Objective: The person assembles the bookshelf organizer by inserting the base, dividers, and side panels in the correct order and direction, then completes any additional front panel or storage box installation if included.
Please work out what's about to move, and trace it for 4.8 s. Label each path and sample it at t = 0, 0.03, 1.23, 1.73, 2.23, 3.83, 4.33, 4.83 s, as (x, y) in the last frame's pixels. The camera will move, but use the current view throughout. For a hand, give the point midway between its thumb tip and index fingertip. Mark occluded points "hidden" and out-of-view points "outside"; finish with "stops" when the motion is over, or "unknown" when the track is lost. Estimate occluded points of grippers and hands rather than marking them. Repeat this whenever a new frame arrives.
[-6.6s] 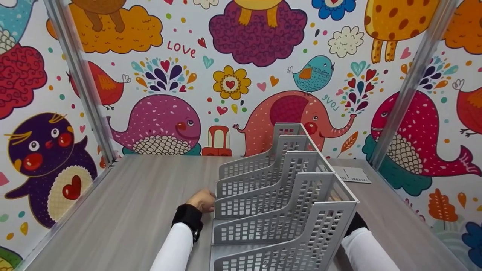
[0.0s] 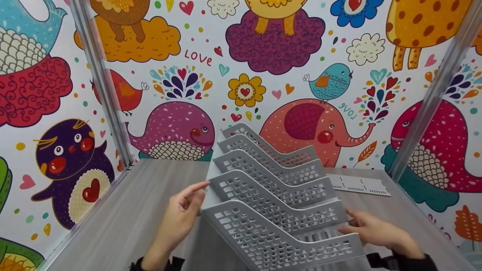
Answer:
gray perforated file organizer: (273, 202) (273, 202) (270, 211) (267, 208) (265, 208) (268, 206) (267, 202) (269, 198)
left hand: (209, 192) (211, 191) (239, 200) (224, 158) (238, 127) (238, 141) (245, 192) (246, 196)

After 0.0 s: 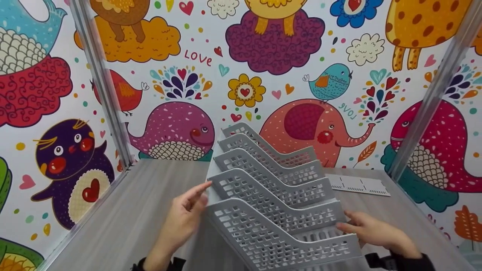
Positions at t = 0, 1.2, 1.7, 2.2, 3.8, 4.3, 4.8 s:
gray perforated file organizer: (273, 202) (270, 211) (267, 208) (265, 208) (267, 206) (267, 202) (269, 198)
left hand: (211, 192) (239, 200) (224, 158) (238, 127) (238, 141) (245, 192) (246, 196)
right hand: (332, 226) (322, 249) (320, 240) (319, 242) (322, 241) (320, 240) (322, 194)

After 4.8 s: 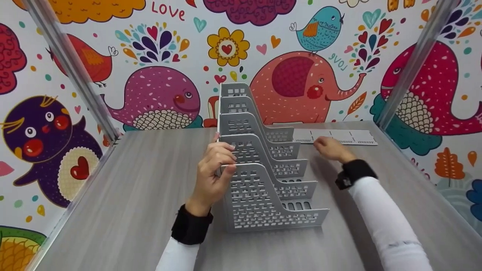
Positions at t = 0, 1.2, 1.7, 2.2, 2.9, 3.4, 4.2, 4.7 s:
long flat gray front panel: (333, 136) (345, 155) (323, 158) (319, 157) (316, 158) (316, 156) (319, 153) (314, 155)
right hand: (311, 150) (328, 169) (326, 162) (324, 162) (322, 162) (322, 158) (324, 156) (320, 158)

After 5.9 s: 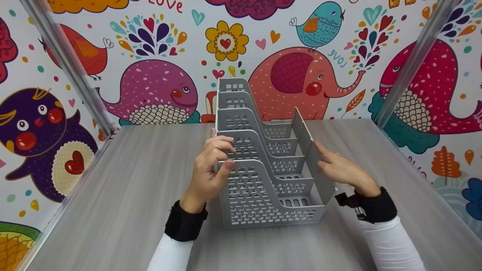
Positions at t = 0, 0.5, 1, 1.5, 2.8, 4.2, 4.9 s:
gray perforated file organizer: (255, 164) (255, 164) (255, 163) (256, 164) (256, 163) (254, 149) hidden
long flat gray front panel: (312, 152) (310, 152) (309, 152) (310, 153) (306, 163) (300, 193) hidden
left hand: (230, 166) (229, 167) (228, 168) (228, 168) (228, 166) (259, 224) unknown
right hand: (315, 153) (307, 152) (303, 145) (303, 147) (297, 158) (308, 180) unknown

